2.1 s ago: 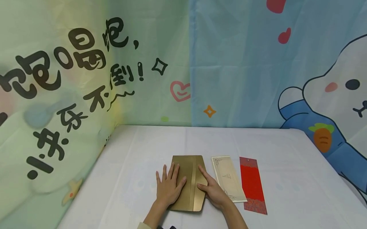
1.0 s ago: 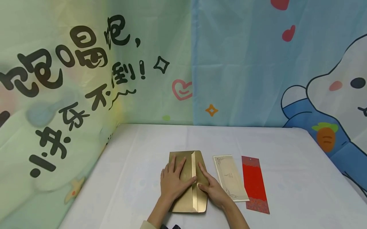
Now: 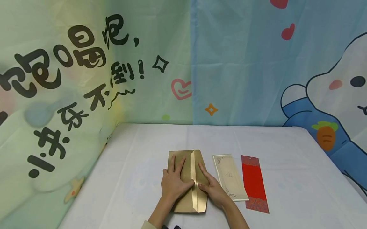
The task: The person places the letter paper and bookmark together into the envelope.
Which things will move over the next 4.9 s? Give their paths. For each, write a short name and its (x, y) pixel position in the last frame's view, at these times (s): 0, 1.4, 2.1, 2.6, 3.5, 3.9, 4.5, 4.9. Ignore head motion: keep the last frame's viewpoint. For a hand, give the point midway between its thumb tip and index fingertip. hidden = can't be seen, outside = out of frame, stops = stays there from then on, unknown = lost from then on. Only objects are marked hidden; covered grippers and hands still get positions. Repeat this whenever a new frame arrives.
right hand: (204, 171) (225, 166) (232, 171) (231, 171) (231, 171) (232, 171) (231, 171) (227, 172)

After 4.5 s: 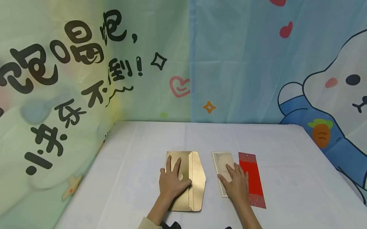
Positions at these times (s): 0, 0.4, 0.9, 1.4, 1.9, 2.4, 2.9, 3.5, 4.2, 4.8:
cream folded letter paper: (228, 174) (224, 175) (222, 174) (222, 174) (222, 174) (221, 174) (219, 173) (214, 173) (201, 181) (196, 181)
right hand: (229, 168) (225, 169) (223, 170) (224, 169) (224, 169) (226, 167) (227, 166) (221, 165) (207, 175) (203, 176)

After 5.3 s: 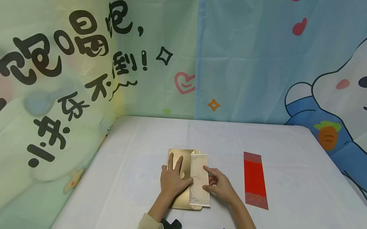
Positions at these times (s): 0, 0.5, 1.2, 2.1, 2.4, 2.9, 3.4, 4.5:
cream folded letter paper: (199, 180) (196, 181) (194, 182) (192, 182) (191, 182) (191, 182) hidden hidden
right hand: (210, 174) (205, 175) (202, 178) unknown

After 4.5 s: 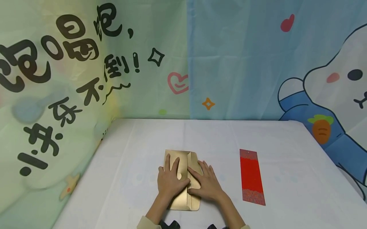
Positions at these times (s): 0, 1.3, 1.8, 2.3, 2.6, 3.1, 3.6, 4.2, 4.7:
red bookmark: (251, 176) (251, 176) (250, 175) (249, 174) (246, 174) (243, 171) (215, 176) (199, 177) (196, 180)
right hand: (195, 175) (252, 168) (252, 167) (253, 167) (255, 167) (251, 161) (226, 166) (210, 169) (206, 172)

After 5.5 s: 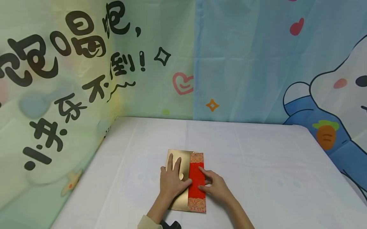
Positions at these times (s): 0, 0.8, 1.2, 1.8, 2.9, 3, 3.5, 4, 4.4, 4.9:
red bookmark: (197, 182) (195, 182) (194, 181) (192, 182) (191, 182) (191, 181) (190, 181) (189, 182) (189, 182) hidden
right hand: (205, 174) (203, 175) (201, 176) (199, 177) (200, 177) (200, 177) (199, 176) stops

